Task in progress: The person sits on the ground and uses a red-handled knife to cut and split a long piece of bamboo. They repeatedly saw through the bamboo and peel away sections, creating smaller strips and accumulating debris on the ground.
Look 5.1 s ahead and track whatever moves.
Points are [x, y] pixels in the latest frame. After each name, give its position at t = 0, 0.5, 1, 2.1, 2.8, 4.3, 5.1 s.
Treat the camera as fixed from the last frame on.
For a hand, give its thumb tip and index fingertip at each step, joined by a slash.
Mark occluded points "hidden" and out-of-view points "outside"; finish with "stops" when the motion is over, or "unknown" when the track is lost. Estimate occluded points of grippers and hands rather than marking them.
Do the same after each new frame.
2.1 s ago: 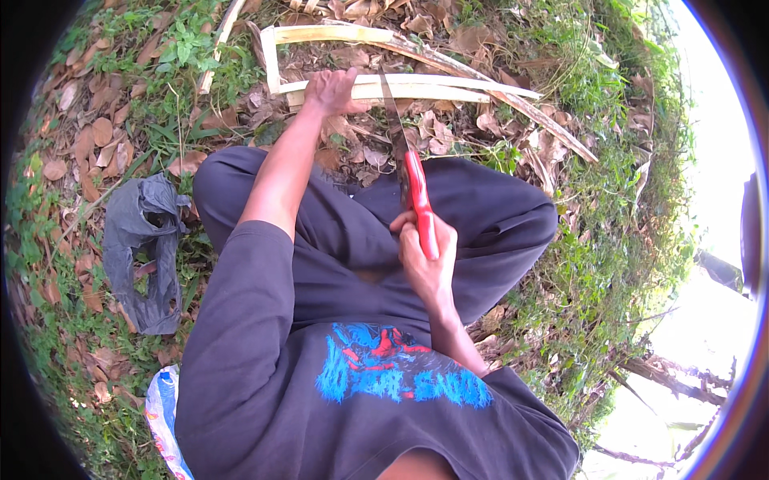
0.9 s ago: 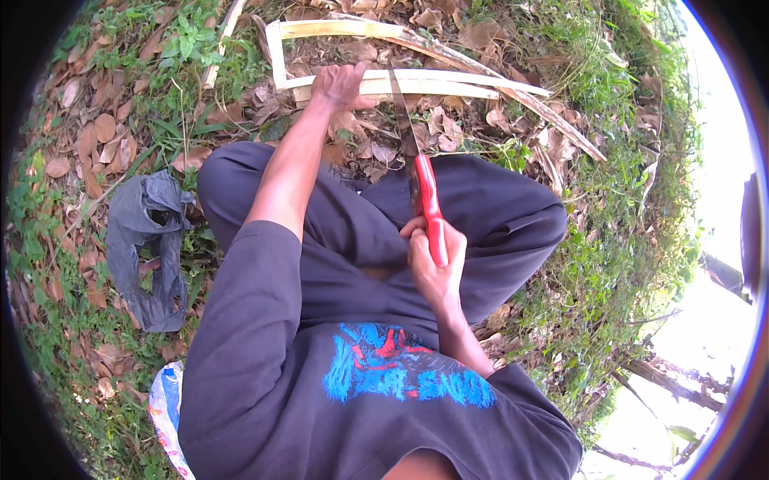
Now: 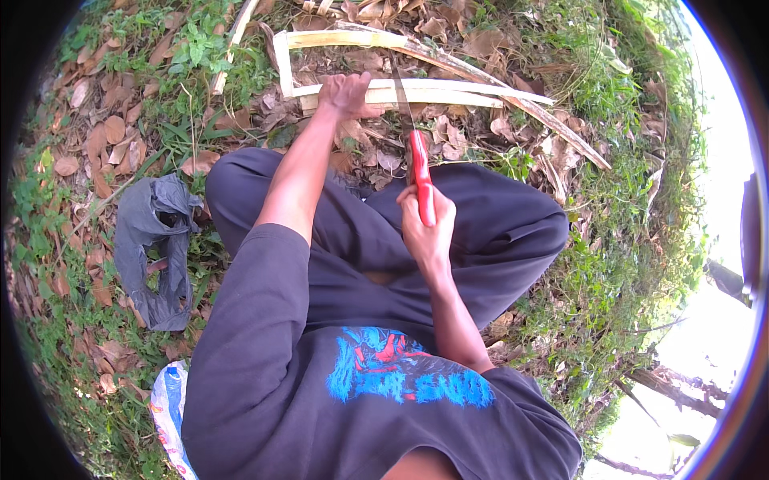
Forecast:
red-handled saw: [416, 140] [412, 141] [427, 181] [414, 141] [427, 139] [432, 183] [423, 181]
right hand: [409, 196]/[404, 201] [406, 197]/[403, 203] [416, 246]/[411, 254] [403, 202]/[404, 207] [422, 190]/[420, 198] [431, 239]/[422, 247] [420, 240]/[411, 249]

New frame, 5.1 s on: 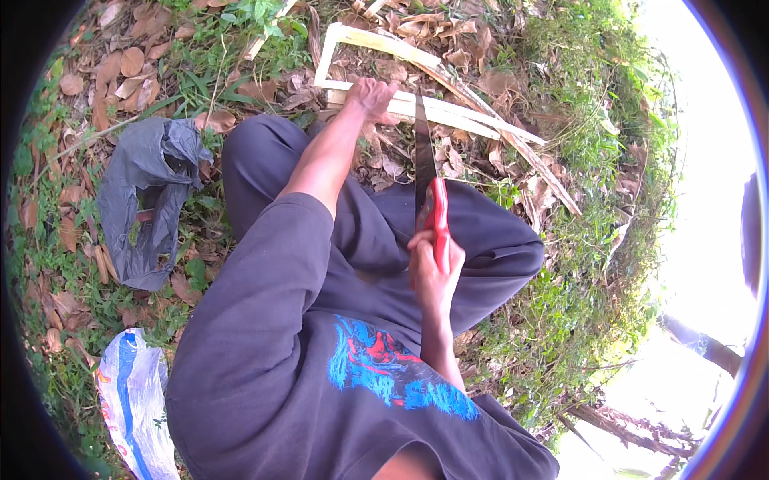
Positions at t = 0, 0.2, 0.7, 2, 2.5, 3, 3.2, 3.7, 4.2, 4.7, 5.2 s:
red-handled saw: [434, 187] [430, 153] [432, 198] [443, 168] [432, 156] [437, 140] [435, 167] [436, 140] [442, 148] [437, 171] [433, 157]
long bent pale bamboo strip: [408, 104] [408, 105] [405, 108] [400, 103] [395, 102] stops
right hand: [421, 240]/[411, 246] [418, 201]/[410, 206] [422, 248]/[411, 255] [426, 221]/[417, 224] [415, 210]/[406, 208] [421, 189]/[414, 194] [416, 221]/[408, 225] [419, 179]/[417, 188] [430, 189]/[427, 197] [416, 227]/[412, 230] [414, 203]/[413, 209]

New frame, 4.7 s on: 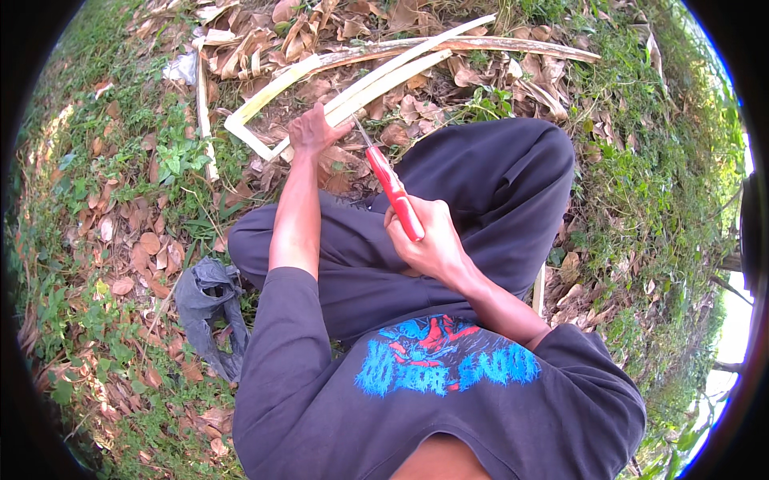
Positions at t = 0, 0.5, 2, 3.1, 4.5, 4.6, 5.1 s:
red-handled saw: [376, 158] [371, 145] [383, 162] [391, 162] [383, 156] [390, 150] [367, 141]
long bent pale bamboo strip: [338, 109] [340, 109] [337, 110] [349, 105] [355, 101] [354, 102] [349, 106]
right hand: [394, 221]/[395, 224] [385, 198]/[391, 201] [397, 217]/[402, 222] [410, 221]/[407, 228] [410, 206]/[406, 217] [416, 199]/[410, 210] [386, 187]/[390, 194]

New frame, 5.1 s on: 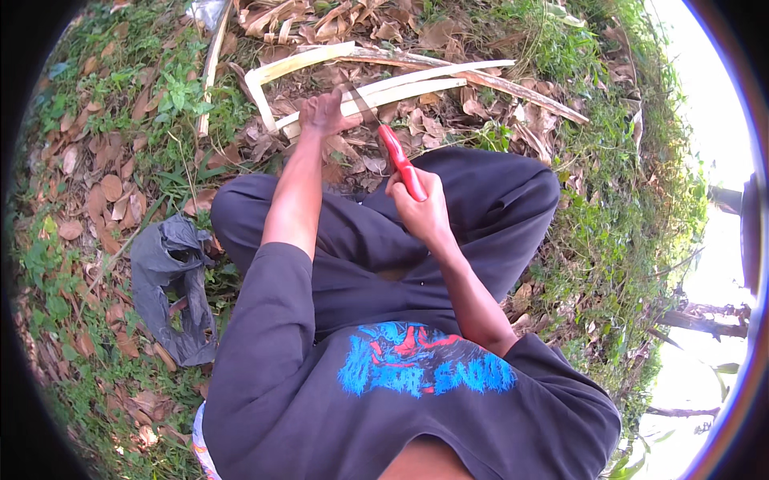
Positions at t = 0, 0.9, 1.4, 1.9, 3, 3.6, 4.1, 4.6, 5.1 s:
red-handled saw: [388, 136] [399, 163] [398, 144] [398, 148] [399, 157] [391, 126] [397, 161] [397, 129] [397, 136]
right hand: [394, 183]/[394, 191] [405, 221]/[398, 225] [402, 197]/[401, 204] [402, 204]/[403, 211] [399, 213]/[401, 221] [392, 170]/[397, 180] [400, 213]/[401, 215] [401, 176]/[404, 183] [400, 187]/[402, 190]

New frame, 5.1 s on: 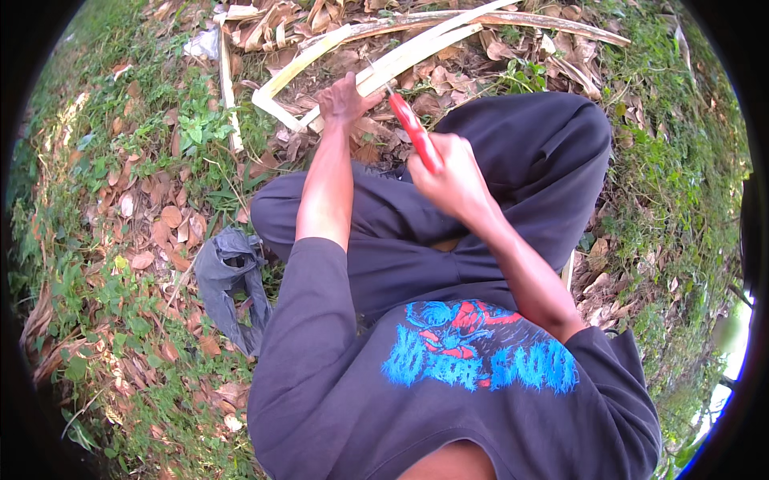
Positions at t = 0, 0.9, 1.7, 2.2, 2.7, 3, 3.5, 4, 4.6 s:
red-handled saw: [400, 107] [416, 114] [406, 117] [429, 115] [449, 112] [432, 118] [435, 116] [448, 119] [418, 109]
long bent pale bamboo strip: [371, 79] [379, 77] [384, 76] [386, 73] [384, 74] [378, 69] [380, 68] [386, 66] [375, 75]
left hand: [381, 98]/[356, 87] [384, 99]/[358, 86] [386, 95]/[363, 80] [383, 72]/[364, 69] [388, 87]/[366, 73] [386, 92]/[356, 78] [373, 70]/[362, 66] [377, 83]/[355, 79] [387, 94]/[354, 80]
right hand: [418, 158]/[424, 161] [435, 172]/[436, 179] [430, 175]/[426, 184] [464, 164]/[455, 171] [472, 174]/[465, 182] [458, 181]/[451, 188] [458, 179]/[449, 184] [465, 189]/[457, 194] [439, 168]/[432, 173]

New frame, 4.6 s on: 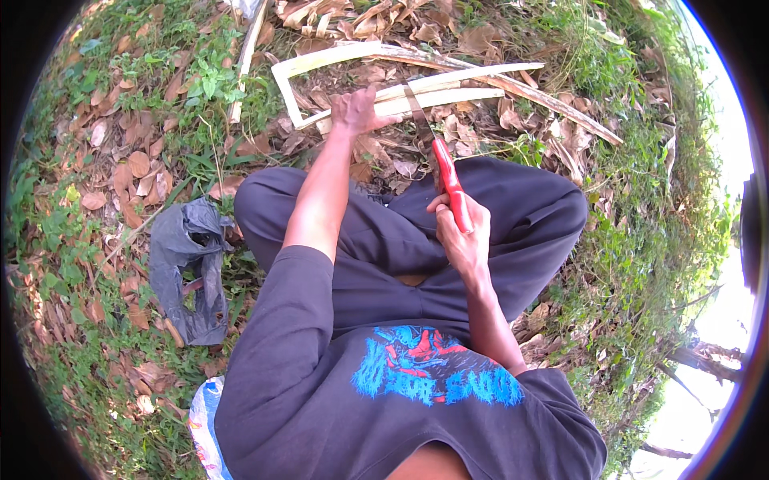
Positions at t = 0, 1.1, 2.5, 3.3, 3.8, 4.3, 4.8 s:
red-handled saw: [440, 150] [430, 148] [421, 154] [423, 149] [420, 128] [425, 152] [422, 129]
right hand: [439, 209]/[431, 211] [434, 209]/[427, 215] [420, 207]/[420, 215] [421, 197]/[425, 205] [422, 170]/[427, 182] [423, 201]/[426, 211] [421, 170]/[423, 179]

